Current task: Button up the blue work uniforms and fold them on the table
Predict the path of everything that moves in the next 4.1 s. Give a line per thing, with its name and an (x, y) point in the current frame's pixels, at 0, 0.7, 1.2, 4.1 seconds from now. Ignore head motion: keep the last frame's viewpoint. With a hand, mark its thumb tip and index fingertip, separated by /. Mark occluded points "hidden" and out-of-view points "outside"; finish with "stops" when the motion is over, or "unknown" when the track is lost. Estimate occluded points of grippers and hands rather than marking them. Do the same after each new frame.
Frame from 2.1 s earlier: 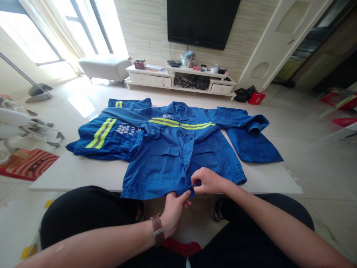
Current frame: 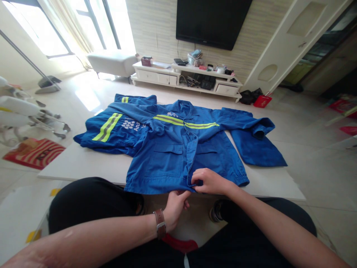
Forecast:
right hand: (196, 188)/(195, 188) (191, 194)/(191, 189) (191, 186)/(192, 187) (194, 183)/(194, 183)

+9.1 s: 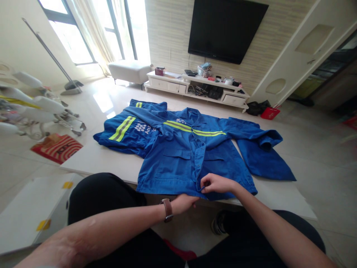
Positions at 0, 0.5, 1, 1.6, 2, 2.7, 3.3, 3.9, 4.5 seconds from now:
left hand: (200, 198)/(204, 202) (202, 196)/(204, 198) (202, 195)/(201, 198) (200, 196)/(199, 200) (201, 195)/(198, 201) (201, 196)/(200, 200) (203, 193)/(202, 197) (205, 191)/(201, 197) (201, 189)/(202, 199)
right hand: (202, 194)/(202, 193) (203, 194)/(203, 191) (203, 196)/(202, 193) (202, 196)/(201, 193) (203, 191)/(203, 185) (203, 191)/(204, 194) (205, 188)/(206, 189) (207, 187)/(205, 187) (207, 189)/(206, 191)

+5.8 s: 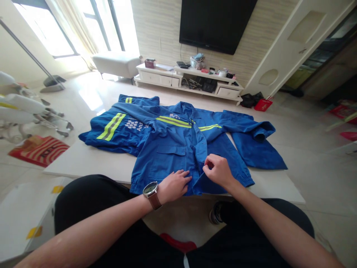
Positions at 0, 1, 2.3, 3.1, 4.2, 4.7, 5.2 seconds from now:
blue work jacket with yellow reflective chest stripes: (190, 147) (190, 150) (190, 149) (191, 157) stops
left hand: (188, 186)/(194, 178) (185, 189)/(192, 181) (180, 192)/(191, 182) (189, 186)/(192, 185) (198, 182)/(195, 186) (198, 182)/(194, 183) (199, 180)/(193, 182)
right hand: (206, 165)/(205, 167) (202, 178)/(194, 166) (202, 178)/(194, 167) (201, 169)/(195, 164) (201, 173)/(196, 173) (199, 173)/(196, 175) (206, 176)/(204, 176)

